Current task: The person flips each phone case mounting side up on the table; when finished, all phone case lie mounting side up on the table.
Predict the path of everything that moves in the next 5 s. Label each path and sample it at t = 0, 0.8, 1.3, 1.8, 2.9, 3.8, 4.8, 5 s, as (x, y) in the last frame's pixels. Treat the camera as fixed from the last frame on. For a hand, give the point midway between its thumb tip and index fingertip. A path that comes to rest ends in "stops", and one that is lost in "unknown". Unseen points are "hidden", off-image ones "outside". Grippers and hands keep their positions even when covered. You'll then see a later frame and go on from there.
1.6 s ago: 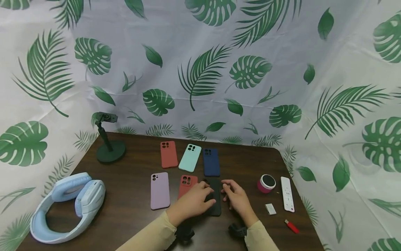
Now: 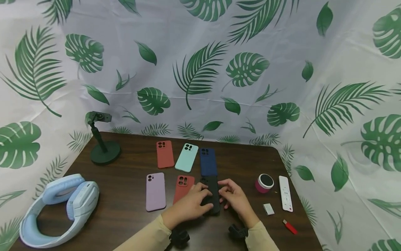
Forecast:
black phone case: (211, 195) (209, 192) (209, 192) (209, 194) (214, 194) (210, 186) stops
left hand: (215, 200) (215, 198) (213, 191) (211, 188) (209, 197) (203, 187) (186, 184) (186, 185)
right hand: (220, 187) (217, 186) (214, 186) (213, 190) (221, 186) (217, 183) (192, 188) (193, 188)

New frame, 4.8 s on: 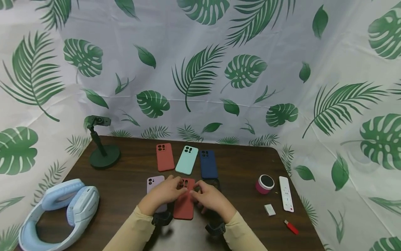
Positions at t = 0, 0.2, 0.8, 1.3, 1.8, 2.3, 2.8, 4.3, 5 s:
left hand: (186, 186) (187, 187) (187, 190) (187, 191) (186, 189) (187, 187) (185, 186) (181, 180) (185, 192)
right hand: (193, 190) (194, 190) (191, 190) (193, 190) (195, 189) (193, 186) (190, 184) (185, 198) (190, 197)

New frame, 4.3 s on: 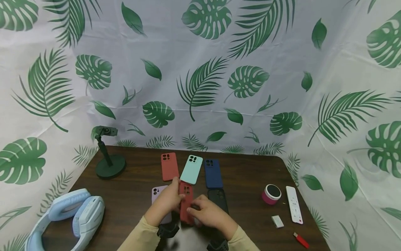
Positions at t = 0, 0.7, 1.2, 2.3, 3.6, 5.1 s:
red phone case with large camera cutout: (187, 204) (191, 207) (192, 208) (196, 210) stops
lilac phone case: (159, 196) (159, 196) (159, 196) (159, 196) (164, 208) (158, 207)
left hand: (185, 189) (190, 201) (193, 200) (152, 189) (155, 197) (157, 200)
right hand: (190, 208) (195, 206) (195, 207) (174, 195) (172, 201) (163, 204)

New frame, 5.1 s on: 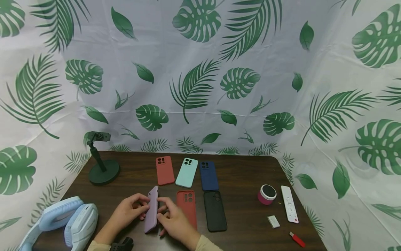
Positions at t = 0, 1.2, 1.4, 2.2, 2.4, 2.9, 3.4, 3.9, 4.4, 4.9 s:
left hand: (152, 204) (149, 196) (148, 193) (147, 196) (147, 196) (151, 201) (150, 199) (165, 193) (195, 179) (205, 175)
right hand: (158, 207) (151, 216) (151, 220) (151, 225) (151, 226) (153, 232) (152, 228) (170, 200) (198, 179) (219, 176)

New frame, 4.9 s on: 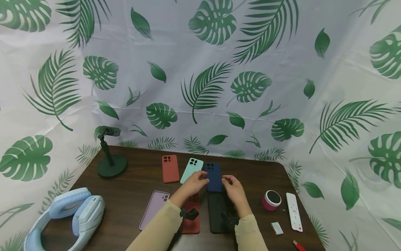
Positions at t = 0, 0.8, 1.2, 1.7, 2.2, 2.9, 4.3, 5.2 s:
navy blue phone case: (214, 177) (214, 177) (215, 176) (215, 175) (215, 174) (214, 171) (211, 168) (213, 171)
right hand: (224, 177) (223, 180) (223, 181) (223, 180) (223, 179) (220, 176) (214, 178) (218, 182)

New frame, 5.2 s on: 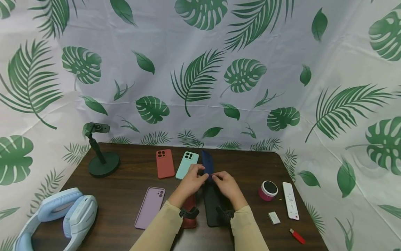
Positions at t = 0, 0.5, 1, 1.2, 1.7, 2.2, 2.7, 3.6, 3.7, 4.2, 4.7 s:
left hand: (208, 171) (210, 172) (210, 175) (210, 179) (211, 177) (207, 170) (193, 165) (194, 172) stops
right hand: (214, 176) (218, 174) (220, 174) (221, 174) (220, 173) (213, 170) (199, 167) (197, 170) (197, 170) stops

